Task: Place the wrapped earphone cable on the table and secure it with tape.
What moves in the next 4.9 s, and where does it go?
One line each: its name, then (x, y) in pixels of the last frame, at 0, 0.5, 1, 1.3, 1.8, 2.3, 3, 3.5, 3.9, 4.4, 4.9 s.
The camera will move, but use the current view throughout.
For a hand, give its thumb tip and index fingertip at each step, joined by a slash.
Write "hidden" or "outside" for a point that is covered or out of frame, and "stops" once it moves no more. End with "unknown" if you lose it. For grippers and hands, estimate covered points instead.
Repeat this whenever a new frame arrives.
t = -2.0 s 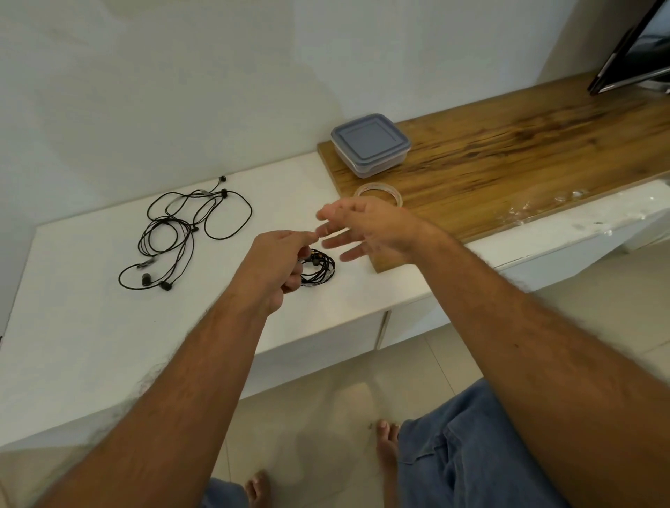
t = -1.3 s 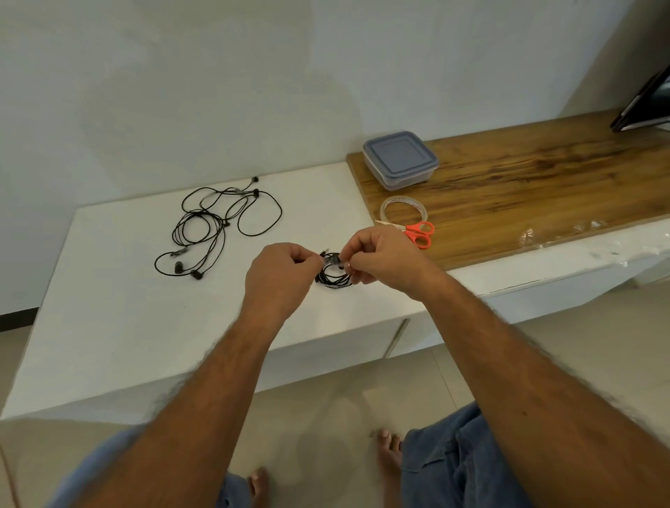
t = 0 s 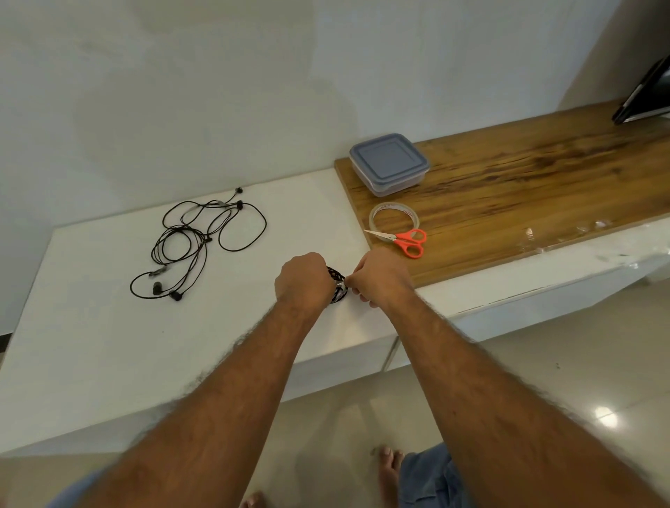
coiled black earphones: (337, 285) (335, 285) (330, 284) (333, 284) (325, 277) (318, 276) (314, 271) (278, 259) (242, 266) (250, 268) (258, 261)
left hand: (316, 281)/(318, 283) (318, 283)/(319, 288) (325, 285)/(320, 283) (318, 284)/(322, 287) (332, 291)/(332, 294) (331, 290)/(330, 286) (327, 279)/(331, 288) (282, 268)/(296, 264) (252, 273)/(258, 269) (247, 270)/(259, 271) (246, 262)/(260, 264)
right hand: (347, 280)/(354, 282) (348, 282)/(349, 284) (347, 282)/(346, 286) (348, 281)/(347, 286) (343, 282)/(345, 286) (341, 286)/(341, 290) (324, 271)/(323, 275) (285, 259)/(284, 264) (249, 266)/(246, 270) (252, 265)/(251, 270) (254, 270)/(268, 263)

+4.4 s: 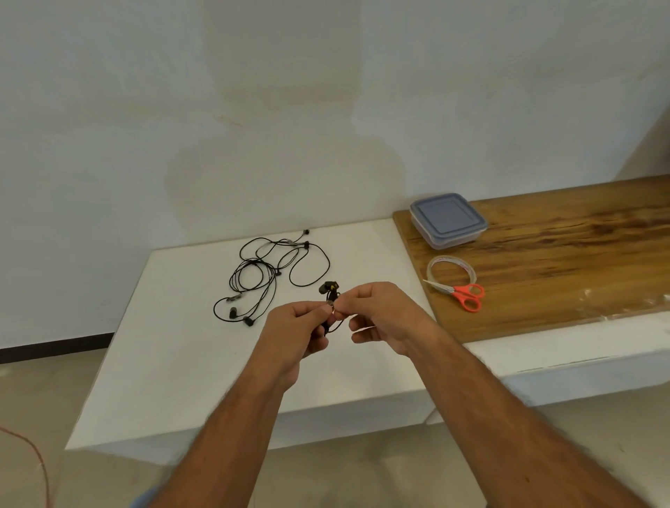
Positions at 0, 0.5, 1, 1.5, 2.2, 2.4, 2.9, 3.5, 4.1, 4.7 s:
coiled black earphones: (330, 306) (338, 300) (339, 301) (335, 313) (329, 318) (333, 318) (348, 323) (353, 326) (354, 328) (353, 337)
left hand: (328, 308)/(338, 309) (329, 300)/(343, 304) (335, 292)/(349, 304) (334, 295)/(337, 286) (328, 300)/(336, 307) (329, 301)/(338, 297) (338, 307)/(345, 300) (348, 316)/(357, 308) (351, 318)/(351, 324) (347, 321)/(349, 330)
right hand: (334, 303)/(331, 308) (335, 308)/(346, 303) (341, 298)/(330, 270) (336, 295)/(332, 300) (341, 295)/(345, 306) (337, 301)/(338, 302) (347, 294)/(343, 300) (351, 304)/(352, 312) (351, 297)/(351, 306) (351, 308)/(345, 302)

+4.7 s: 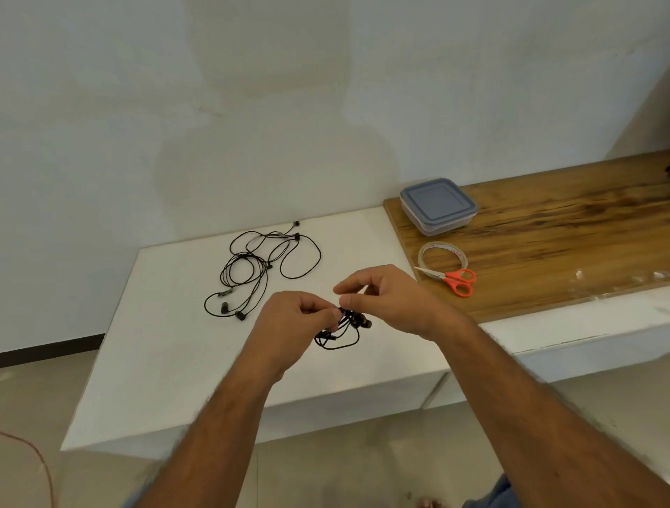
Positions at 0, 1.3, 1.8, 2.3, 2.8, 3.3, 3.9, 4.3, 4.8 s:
coiled black earphones: (342, 327) (340, 337) (345, 346) (365, 337) (373, 326) (379, 326) (386, 327) stops
left hand: (336, 311)/(339, 320) (336, 311)/(341, 323) (340, 318)/(342, 334) (358, 302)/(364, 314) (363, 320)/(359, 313) (366, 316)/(357, 311) (368, 302)/(357, 298) (367, 298)/(360, 296) (363, 296)/(360, 296)
right hand: (339, 298)/(334, 292) (344, 317)/(344, 315) (345, 323)/(341, 318) (366, 316)/(363, 312) (379, 312)/(378, 305) (387, 308)/(385, 309) (394, 299)/(393, 301) (393, 306)/(394, 307) (406, 298)/(405, 300)

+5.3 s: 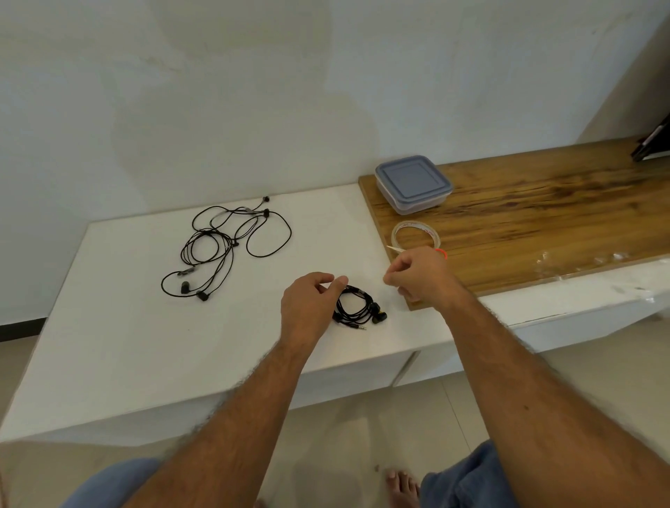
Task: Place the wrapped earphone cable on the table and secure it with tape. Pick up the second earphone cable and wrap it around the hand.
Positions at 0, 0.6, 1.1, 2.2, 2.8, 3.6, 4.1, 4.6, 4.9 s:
coiled black earphones: (357, 308) (349, 308) (344, 288) (342, 312) (349, 311) stops
black earphones with inline remote: (201, 261) (201, 261) (201, 261) (201, 261) (201, 261) (201, 261) (201, 261) (188, 254) (133, 255)
left hand: (341, 274)/(332, 276) (337, 300)/(314, 287) (331, 292)/(328, 287) (303, 301)/(311, 293) (365, 270)/(368, 268) (249, 262)/(249, 257) (177, 281)/(156, 273) (155, 246)/(160, 244) (78, 161)/(86, 164)
right hand: (386, 278)/(389, 278) (364, 292)/(363, 292) (350, 274)/(347, 273) (357, 302)/(349, 303) (438, 258)/(436, 257) (336, 257)/(333, 246) (231, 282)/(224, 262) (216, 288)/(218, 245) (185, 247)/(190, 197)

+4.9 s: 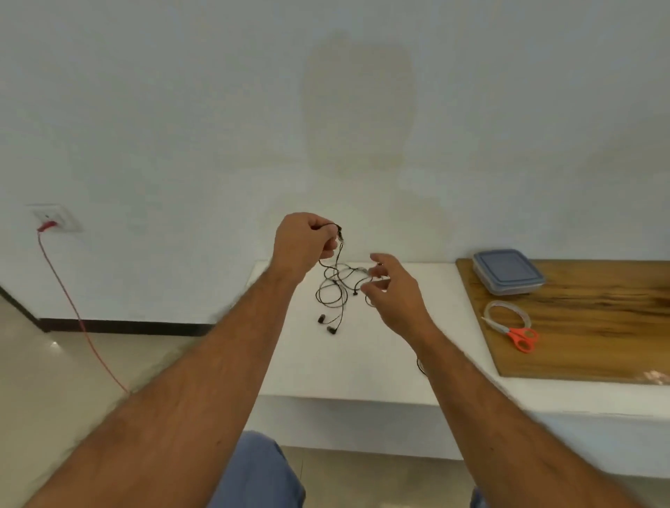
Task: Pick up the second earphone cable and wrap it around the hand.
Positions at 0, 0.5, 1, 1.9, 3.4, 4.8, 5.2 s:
black earphones with inline remote: (334, 283) (376, 232) (541, 143) hidden hidden hidden hidden
left hand: (331, 231)/(337, 233) outside/(432, 5) unknown
right hand: (363, 284)/(370, 255) (424, 78)/(428, 18) unknown

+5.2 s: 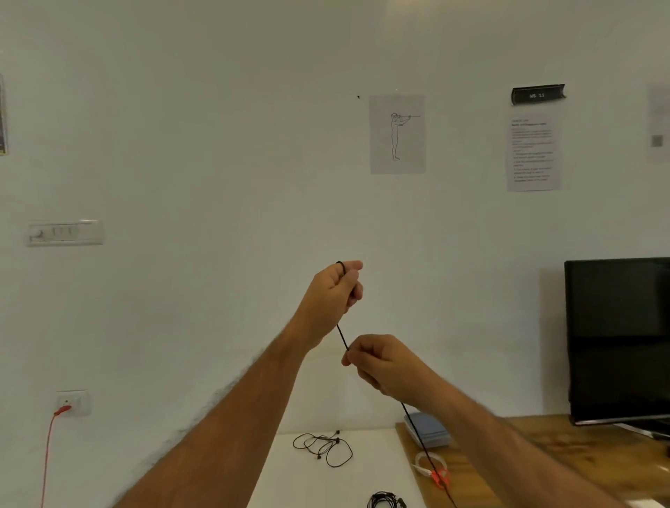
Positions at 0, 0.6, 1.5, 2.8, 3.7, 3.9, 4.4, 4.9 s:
black earphones with inline remote: (341, 335) (363, 302) (346, 309) (364, 301) (359, 326) (362, 334) (368, 356) (348, 429)
left hand: (351, 272)/(363, 267) (355, 289)/(366, 318) (348, 267)/(365, 278) (364, 274)/(375, 297) (360, 297)/(375, 325) (365, 298)/(381, 327) (372, 328)/(380, 353) (343, 375)/(371, 391)
right hand: (354, 353)/(346, 368) (369, 298)/(373, 302) (350, 348)/(340, 358) (368, 306)/(359, 316) (373, 303)/(372, 315) (379, 295)/(378, 299) (369, 332)/(362, 341) (348, 467)/(338, 474)

